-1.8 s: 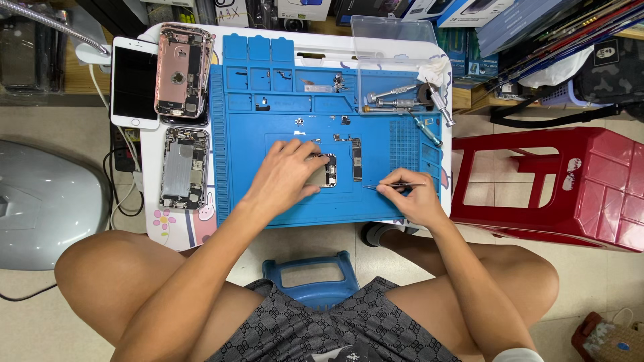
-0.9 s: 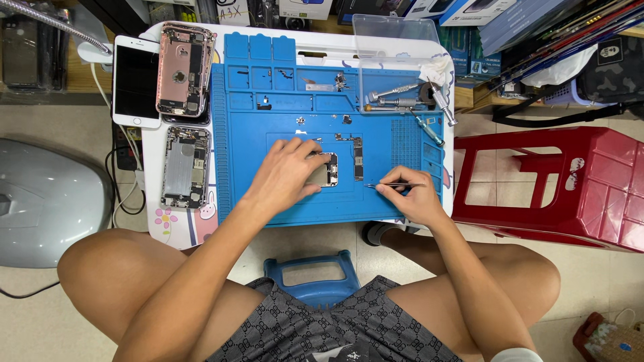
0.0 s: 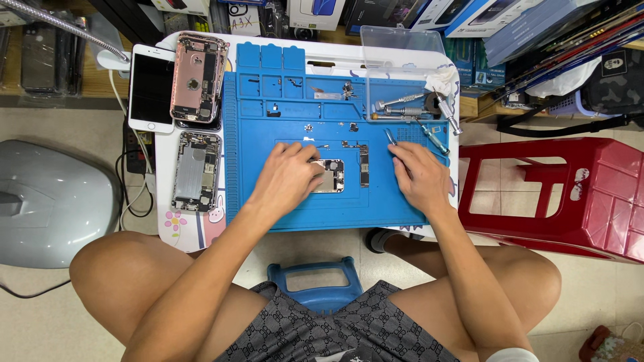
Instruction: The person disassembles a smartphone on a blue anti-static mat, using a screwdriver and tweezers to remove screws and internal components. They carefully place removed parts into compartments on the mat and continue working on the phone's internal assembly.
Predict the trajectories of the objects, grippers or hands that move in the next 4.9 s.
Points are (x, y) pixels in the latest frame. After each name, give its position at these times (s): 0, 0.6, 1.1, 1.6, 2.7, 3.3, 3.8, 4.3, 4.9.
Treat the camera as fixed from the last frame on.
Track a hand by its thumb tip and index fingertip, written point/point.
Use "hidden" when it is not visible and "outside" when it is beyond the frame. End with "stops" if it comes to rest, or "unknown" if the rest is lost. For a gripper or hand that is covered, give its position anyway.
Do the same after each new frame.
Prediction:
blue precision screwdriver: (435, 139) (435, 139) (425, 137) (414, 147) (369, 150) (353, 158) (341, 163) stops
left hand: (319, 180)/(318, 174) (319, 180)/(319, 173) (322, 171)/(319, 171) (321, 172)/(317, 173) (328, 171)/(323, 175) (324, 179)/(321, 180) (323, 181)/(324, 178) stops
right hand: (395, 154)/(390, 147) (410, 147)/(409, 141) (430, 143)/(436, 139) (414, 151)/(424, 147) (376, 143)/(377, 145) (349, 155)/(356, 156) (339, 161)/(348, 161) stops

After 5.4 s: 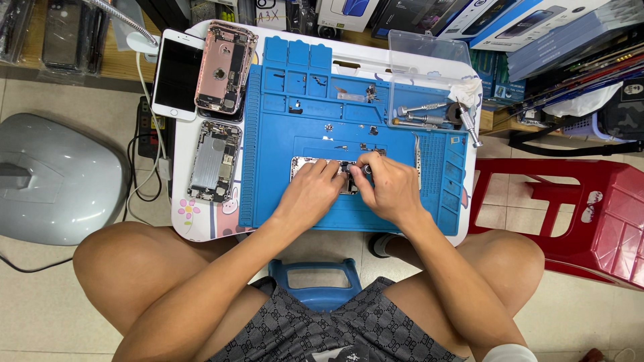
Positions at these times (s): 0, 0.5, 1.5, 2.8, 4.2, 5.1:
blue precision screwdriver: (361, 169) (362, 168) (351, 164) hidden hidden (345, 165)
right hand: (355, 166)/(361, 168) (355, 166)/(363, 167) (356, 159)/(355, 159) (350, 158)/(345, 150) (352, 156)/(353, 156) (349, 165)/(346, 159)

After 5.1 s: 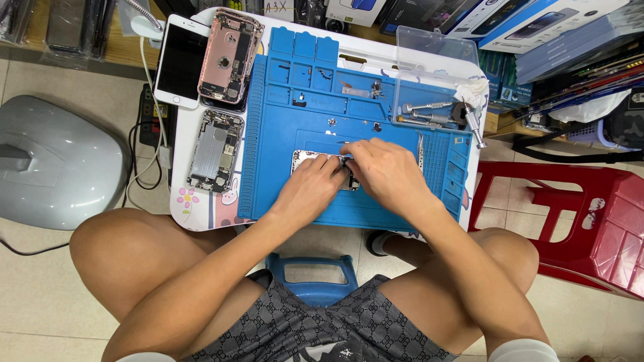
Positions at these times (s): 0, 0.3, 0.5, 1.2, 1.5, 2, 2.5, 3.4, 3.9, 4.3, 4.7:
right hand: (350, 160)/(348, 154) (361, 159)/(363, 151) (356, 160)/(352, 150) (352, 156)/(356, 156) (353, 154)/(353, 148) stops

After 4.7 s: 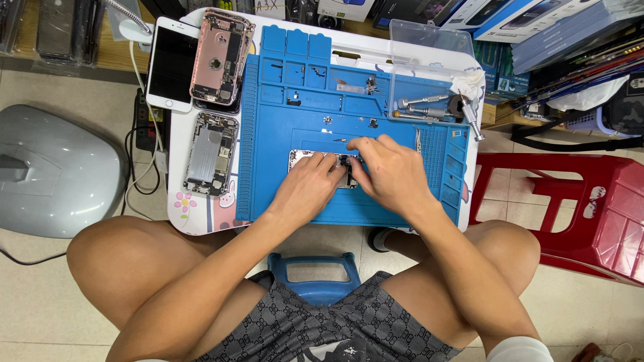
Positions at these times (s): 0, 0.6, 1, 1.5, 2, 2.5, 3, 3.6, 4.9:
left hand: (336, 182)/(339, 172) (336, 182)/(340, 172) (336, 182)/(340, 172) (335, 183)/(338, 174) (335, 182)/(334, 177) (337, 185)/(333, 179) (337, 187)/(329, 182) (337, 190)/(339, 174) (338, 188)/(337, 176)
right hand: (352, 157)/(352, 147) (353, 156)/(351, 147) (352, 156)/(352, 148) (356, 155)/(371, 164) (348, 161)/(368, 162) (353, 162)/(354, 166) (343, 163)/(337, 158) (355, 163)/(347, 155) (351, 162)/(352, 158)

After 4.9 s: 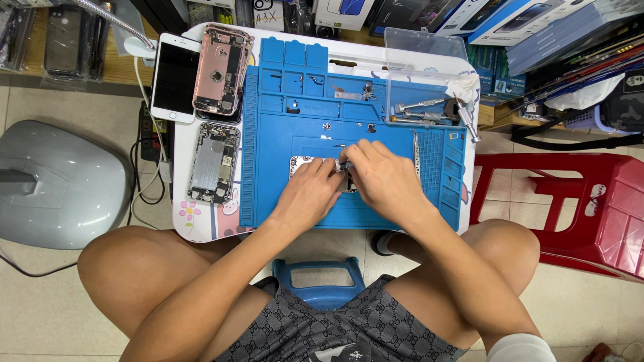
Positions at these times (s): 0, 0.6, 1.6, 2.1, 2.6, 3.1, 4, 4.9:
blue precision screwdriver: (345, 164) (349, 164) (346, 166) (346, 166) (348, 167) (351, 165) (353, 161) (391, 162)
right hand: (350, 168)/(350, 163) (350, 171)/(354, 161) (356, 170)/(354, 169) (353, 169)/(351, 166) (353, 171)/(353, 167) (350, 171)/(354, 162) (354, 166)/(352, 156) (378, 159)/(383, 157)

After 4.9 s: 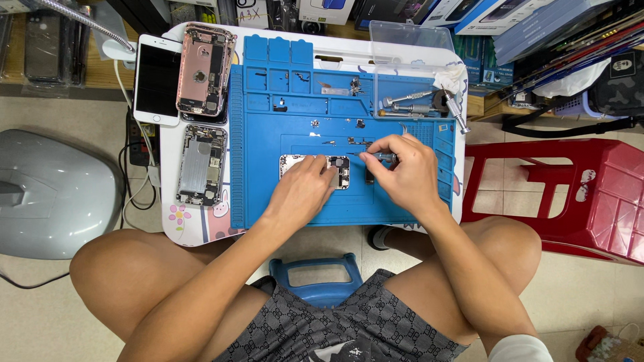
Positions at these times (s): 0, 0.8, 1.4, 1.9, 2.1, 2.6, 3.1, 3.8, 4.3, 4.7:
blue precision screwdriver: (379, 157) (374, 157) (363, 162) (413, 135) (437, 138) (443, 116) stops
silver precision screwdriver: (457, 113) (457, 113) (457, 113) (457, 113) (457, 113) (457, 113) (457, 105) (477, 110) (365, 164) (356, 162)
left hand: (329, 188)/(331, 172) (325, 166)/(330, 158) (326, 167)/(329, 160) (327, 168)/(328, 159) (329, 168)/(330, 159) stops
right hand: (366, 154)/(371, 152) (375, 149)/(371, 154) (362, 156)/(359, 161) (411, 137)/(424, 147) (432, 138)/(441, 149) (439, 120)/(446, 125) (456, 120)/(473, 119) (478, 118)/(484, 110) (370, 160)/(367, 160) (360, 161)/(364, 162)

